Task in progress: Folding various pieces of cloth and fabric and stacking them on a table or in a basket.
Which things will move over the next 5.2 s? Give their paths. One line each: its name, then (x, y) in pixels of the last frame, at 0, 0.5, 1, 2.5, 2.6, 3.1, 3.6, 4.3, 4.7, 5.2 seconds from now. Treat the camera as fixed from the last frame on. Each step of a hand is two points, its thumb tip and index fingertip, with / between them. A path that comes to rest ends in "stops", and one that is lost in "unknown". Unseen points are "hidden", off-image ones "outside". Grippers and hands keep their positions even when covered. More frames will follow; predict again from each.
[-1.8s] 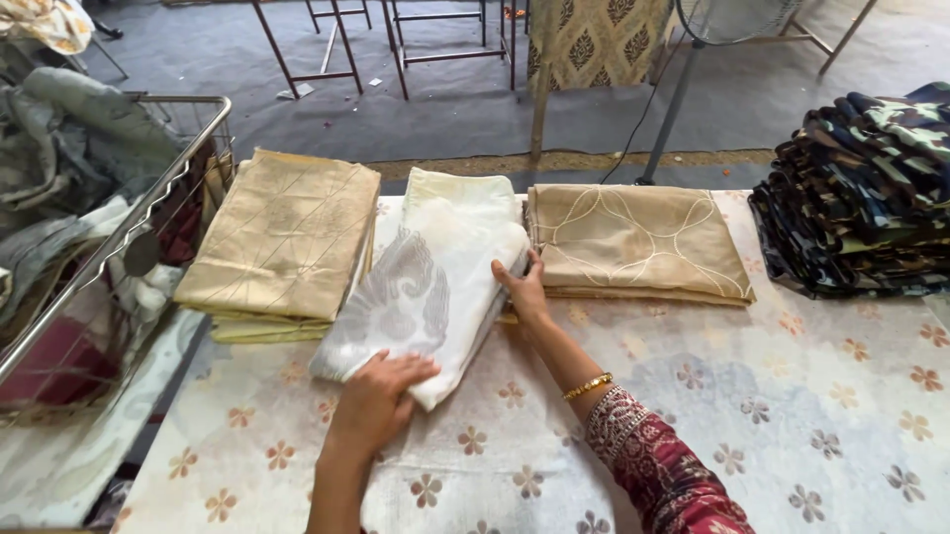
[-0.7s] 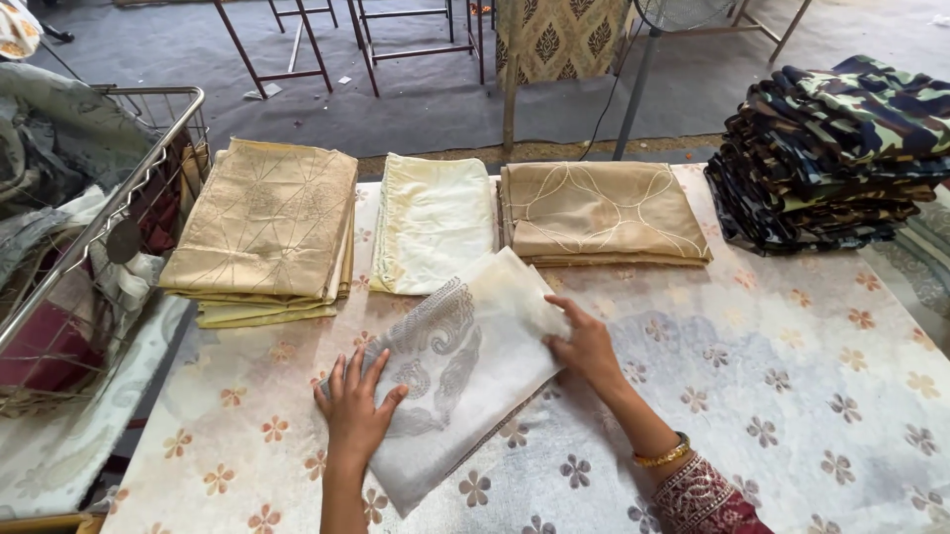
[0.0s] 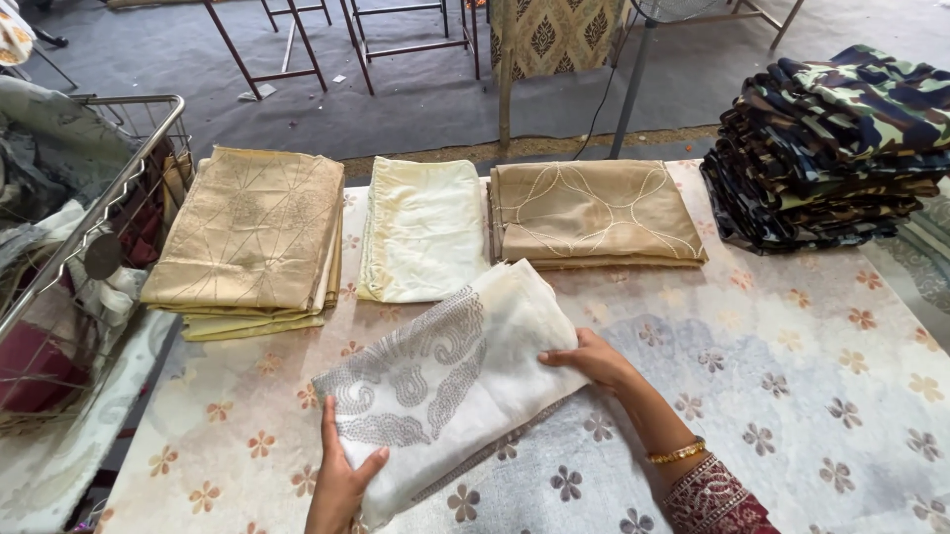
white cloth with grey motif: (445, 378) (595, 179) (603, 176) (605, 195) (602, 193) (601, 184) (597, 178) (620, 181) stops
metal wire basket of fabrics: (74, 260) (74, 260) (74, 260) (74, 260) (74, 260) (74, 260) (74, 260) (74, 260) outside outside
left hand: (388, 446)/(329, 396) (494, 217)/(490, 159) (529, 202)/(521, 170) (595, 200)/(587, 174) (595, 199)/(587, 173) (616, 240)/(612, 196) (586, 246)/(599, 202) (113, 279)/(95, 262) outside (46, 364)/(38, 389)
right hand: (541, 359)/(544, 346) (716, 194)/(713, 184) (681, 184)/(706, 179) (664, 188)/(678, 169) (678, 193)/(696, 177) (690, 203)/(706, 176) (696, 185)/(716, 169) (573, 309)/(561, 283) (565, 323)/(555, 293) (564, 319)/(555, 289)

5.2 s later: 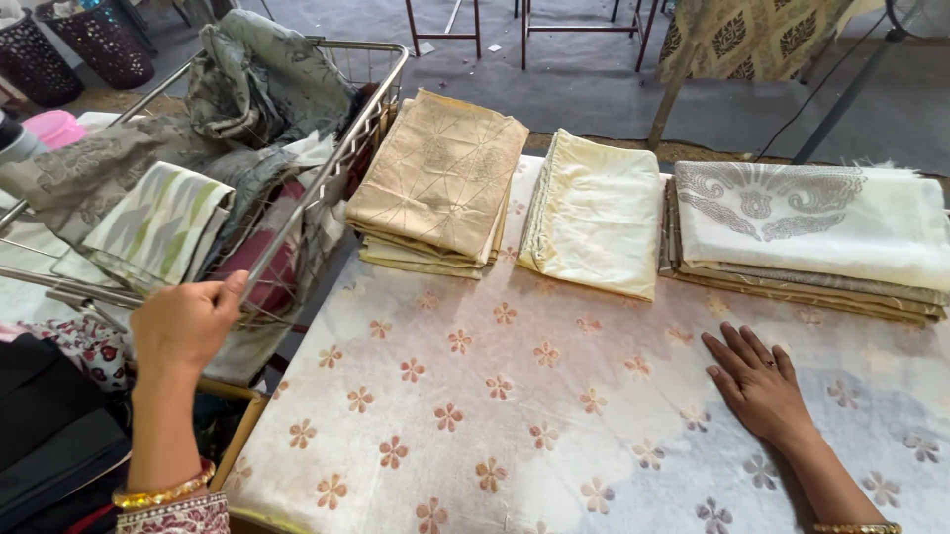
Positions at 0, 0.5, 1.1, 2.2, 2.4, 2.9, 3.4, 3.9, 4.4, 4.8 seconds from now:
green and grey geometric patterned cloth: (160, 223) (160, 223) (160, 223) (152, 239) (152, 234) (352, 109) (705, 184) (507, 196) (647, 322) (714, 383)
metal wire basket of fabrics: (215, 185) (247, 216) stops
left hand: (243, 276)/(230, 294) (261, 250)/(256, 244) (256, 175)/(240, 172) (180, 239)/(178, 239) (179, 245)/(162, 249) outside outside (264, 22)/outside unknown
right hand: (712, 371)/(708, 334) (710, 377)/(708, 340) (711, 381)/(711, 344) (712, 390)/(710, 353) (711, 387)/(709, 350) (707, 383)/(707, 349) (713, 397)/(755, 326) (765, 377)/(749, 357) unknown

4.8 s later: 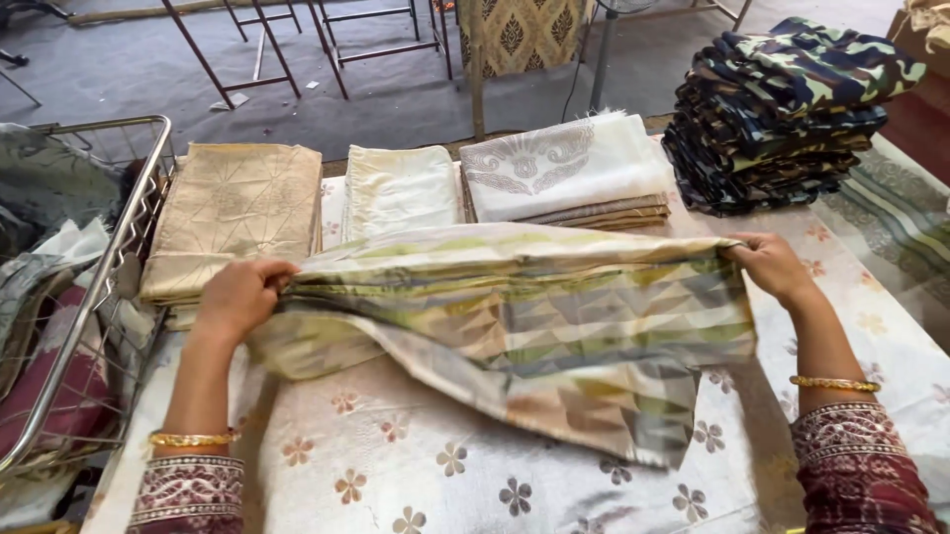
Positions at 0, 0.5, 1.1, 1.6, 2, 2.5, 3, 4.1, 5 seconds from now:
green and grey geometric patterned cloth: (512, 319) (502, 315) (514, 209) (559, 235) (553, 356) (551, 352) (548, 358) (559, 352) (553, 341)
left hand: (281, 282)/(296, 279) (283, 316)/(290, 300) (161, 111)/(173, 113) (258, 282)/(264, 284) (373, 474)/(384, 454) (489, 385)/(486, 340) (370, 470)/(367, 399) (351, 398)/(340, 375) (347, 314)/(349, 310)
right hand: (728, 244)/(714, 243) (713, 250)/(700, 250) (907, 73)/(906, 88) (949, 283)/(924, 289) (809, 406)/(799, 380) (547, 375)/(539, 321) (700, 384)/(697, 338) (754, 336)/(791, 308) (751, 260)/(764, 264)

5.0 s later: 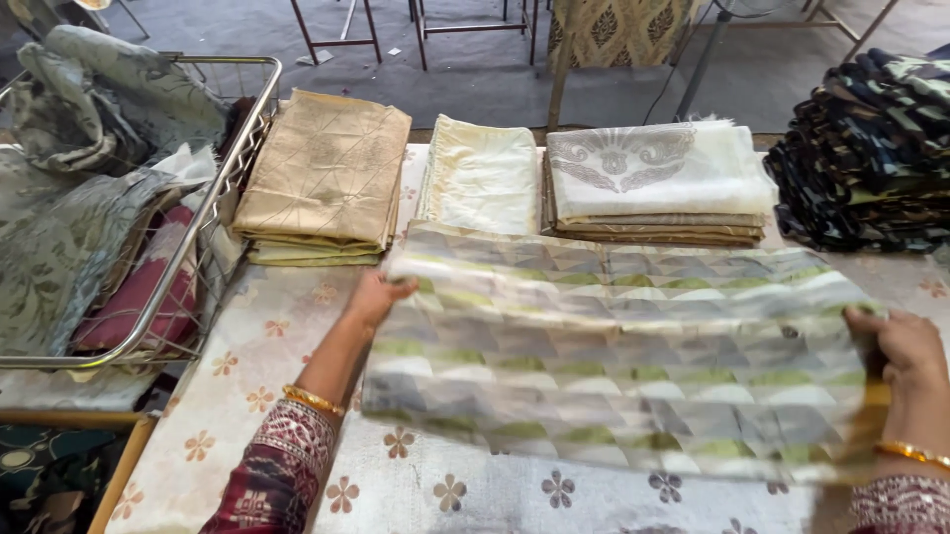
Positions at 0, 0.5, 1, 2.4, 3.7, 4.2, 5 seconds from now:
green and grey geometric patterned cloth: (616, 349) (639, 246) (601, 335) (597, 346) (602, 348) (589, 345) (586, 347)
left hand: (417, 280)/(418, 277) (375, 277)/(377, 267) (392, 309)/(392, 312) (567, 384)/(574, 351) (435, 311)/(422, 302) (594, 394)/(609, 373) (608, 412)/(624, 379)
right hand: (849, 308)/(863, 315) (909, 343)/(910, 334) (847, 356)/(847, 365) (581, 394)/(579, 347) (800, 351)/(806, 348) (818, 392)/(869, 360) (828, 345)/(895, 315)

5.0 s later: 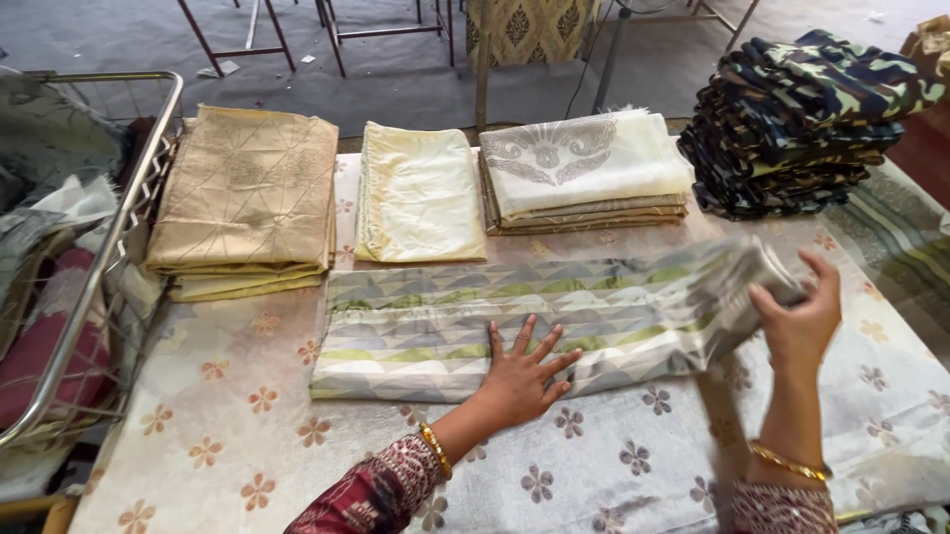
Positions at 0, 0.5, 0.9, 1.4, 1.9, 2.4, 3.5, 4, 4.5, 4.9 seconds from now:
green and grey geometric patterned cloth: (542, 326) (466, 301) (446, 325) (443, 317) (447, 326) (447, 325) (566, 301) (550, 322) (548, 324) (559, 324)
left hand: (570, 384)/(580, 351) (353, 324)/(387, 318) (362, 345)/(349, 301) (348, 349)/(348, 319) (350, 370)/(352, 338) (333, 364)/(343, 347) (495, 335)/(464, 291) (468, 366)/(467, 328) (552, 367)/(549, 317) (481, 311)/(464, 273)
right hand: (750, 290)/(798, 255) (376, 340)/(363, 310) (385, 394)/(377, 350) (439, 396)/(424, 338) (406, 406)/(389, 366) (391, 392)/(388, 349) (621, 327)/(622, 323) (655, 324)/(652, 321) (653, 344)/(674, 315) (665, 342)/(679, 315)

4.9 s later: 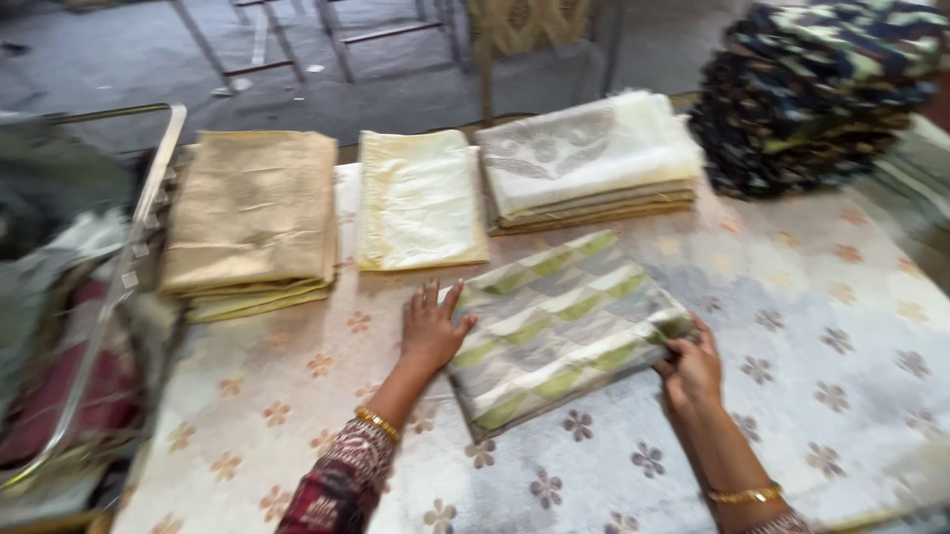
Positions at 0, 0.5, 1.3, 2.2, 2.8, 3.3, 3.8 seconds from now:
green and grey geometric patterned cloth: (561, 329) (562, 322) (275, 172) (232, 194) (232, 194) (232, 194) (242, 195)
metal wire basket of fabrics: (67, 289) (67, 289) (67, 289) outside outside outside outside
left hand: (481, 321)/(463, 282) (452, 307)/(442, 279) (191, 257)/(167, 217) (24, 456)/outside (6, 485)/outside (210, 358)/(180, 296) (212, 263)/(182, 243)
right hand: (673, 342)/(687, 313) (661, 314)/(682, 293) (370, 103)/(381, 49) (102, 378)/(109, 286) (75, 382)/(90, 273) (229, 329)/(209, 294) (303, 207)/(310, 178)

